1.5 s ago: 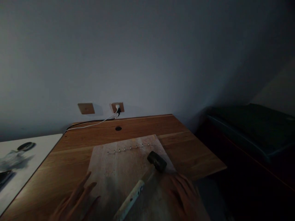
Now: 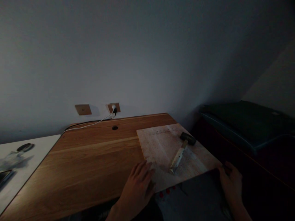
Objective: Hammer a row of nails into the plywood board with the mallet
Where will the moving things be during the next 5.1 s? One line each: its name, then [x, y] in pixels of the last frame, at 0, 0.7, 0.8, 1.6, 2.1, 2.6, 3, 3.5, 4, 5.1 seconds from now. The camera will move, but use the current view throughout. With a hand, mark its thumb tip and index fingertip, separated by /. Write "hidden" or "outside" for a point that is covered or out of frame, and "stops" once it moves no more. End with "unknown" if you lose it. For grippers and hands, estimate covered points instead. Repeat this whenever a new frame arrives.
square plywood board: [171, 150] [148, 158] [138, 161] [127, 173] stops
bunch of small metal nails: [160, 132] [160, 132] [160, 132] [160, 132] [160, 132] [124, 144] [122, 145] [122, 145] [120, 145] [110, 142]
left hand: [151, 183]/[154, 171] [127, 194]/[129, 182] [111, 198]/[115, 187] [103, 151]/[107, 149] [103, 150]/[107, 150] [109, 148]/[112, 150] [112, 147]/[111, 149] [114, 147]/[117, 149] [115, 147]/[118, 148] [113, 142]/[114, 142]
right hand: [217, 163]/[221, 162] [205, 174]/[209, 168] [198, 177]/[199, 171] [160, 146]/[158, 145] [141, 139]/[142, 140] [136, 141]/[137, 143] [132, 140]/[131, 141] [132, 143]/[130, 146] [127, 144]/[124, 145] [124, 145]/[119, 148]

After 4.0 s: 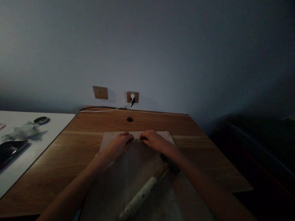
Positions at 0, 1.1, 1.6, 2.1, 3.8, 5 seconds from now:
square plywood board: [139, 173] [139, 173] [139, 173] [139, 173] [145, 166] [186, 161]
bunch of small metal nails: [136, 140] [126, 135] [119, 135] hidden [186, 148] [186, 148]
left hand: [130, 141]/[133, 143] [130, 135]/[130, 135] [122, 128]/[124, 132] unknown
right hand: [143, 141]/[140, 141] [140, 141]/[133, 142] [138, 139]/[133, 142] [129, 137]/[126, 135] [197, 187]/[195, 178] [244, 183]/[242, 179]

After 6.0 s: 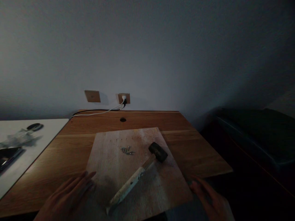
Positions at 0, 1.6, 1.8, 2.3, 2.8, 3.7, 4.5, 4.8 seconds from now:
square plywood board: [131, 165] [127, 160] [112, 152] [88, 151] [89, 151] [133, 162] stops
black mallet with white handle: [141, 171] [141, 171] [141, 171] [141, 171] [141, 171] [144, 171] [172, 173] [171, 166]
left hand: [84, 192]/[96, 178] [78, 219]/[91, 203] [66, 213]/[73, 192] [8, 203]/[28, 185] unknown
right hand: [194, 183]/[190, 181] [163, 194]/[157, 164] [138, 187]/[136, 158] [112, 178]/[112, 160] [119, 172]/[119, 158] [145, 170]/[142, 163] [170, 168]/[175, 155] [167, 162]/[168, 150]

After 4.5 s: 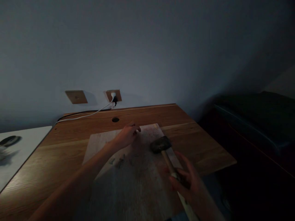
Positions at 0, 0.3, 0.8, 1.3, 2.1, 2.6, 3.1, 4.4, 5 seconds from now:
black mallet with white handle: [173, 174] [173, 164] [176, 152] [170, 150] [170, 149] [167, 147] [157, 135] [160, 133] [156, 135]
left hand: [133, 134]/[140, 133] [144, 132]/[150, 131] [146, 134]/[150, 132] [148, 134]/[150, 133] [147, 134]/[149, 133] [143, 131]/[146, 130] [137, 125]/[139, 124] [137, 126]/[140, 121] [137, 127]/[139, 119]
right hand: [170, 173]/[174, 154] [167, 164]/[167, 149] [163, 145]/[165, 148] [159, 140]/[160, 142] [156, 136]/[159, 141] [153, 131]/[154, 133] [145, 124]/[147, 125] [147, 122]/[149, 124] [146, 125]/[148, 126]

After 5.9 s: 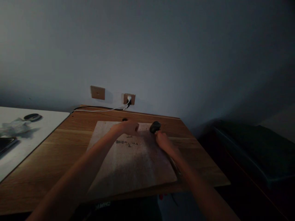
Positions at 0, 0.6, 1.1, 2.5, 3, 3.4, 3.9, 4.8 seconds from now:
black mallet with white handle: [164, 145] [164, 146] [164, 146] hidden [159, 148] [160, 150] [160, 150] [155, 138]
left hand: [137, 134]/[137, 131] [138, 128]/[141, 128] [138, 129]/[142, 128] [138, 129]/[143, 123] [137, 129]/[142, 123] [135, 147]/[136, 145] [133, 128]/[136, 127] [133, 130]/[137, 123]

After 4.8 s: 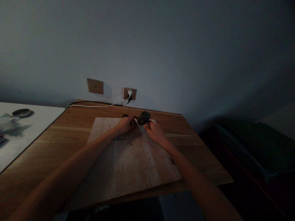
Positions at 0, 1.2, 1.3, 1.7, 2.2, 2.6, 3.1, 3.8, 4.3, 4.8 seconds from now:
black mallet with white handle: [157, 136] [160, 150] [160, 150] [160, 150] [154, 139] [151, 136] [152, 145] [153, 146] [153, 145] [151, 139]
left hand: [133, 126]/[138, 120] [127, 144]/[130, 145] [128, 141]/[131, 142] [130, 125]/[132, 124] [129, 126]/[132, 123] [128, 126]/[132, 118] [121, 143]/[124, 140] [123, 125]/[126, 124] stops
right hand: [145, 126]/[145, 127] [149, 141]/[150, 143] [150, 141]/[150, 143] [150, 141]/[150, 143] [142, 129]/[143, 131] [138, 126]/[139, 127] [142, 137]/[143, 139] [143, 136]/[143, 139] [143, 136]/[144, 139] [139, 131]/[140, 134]

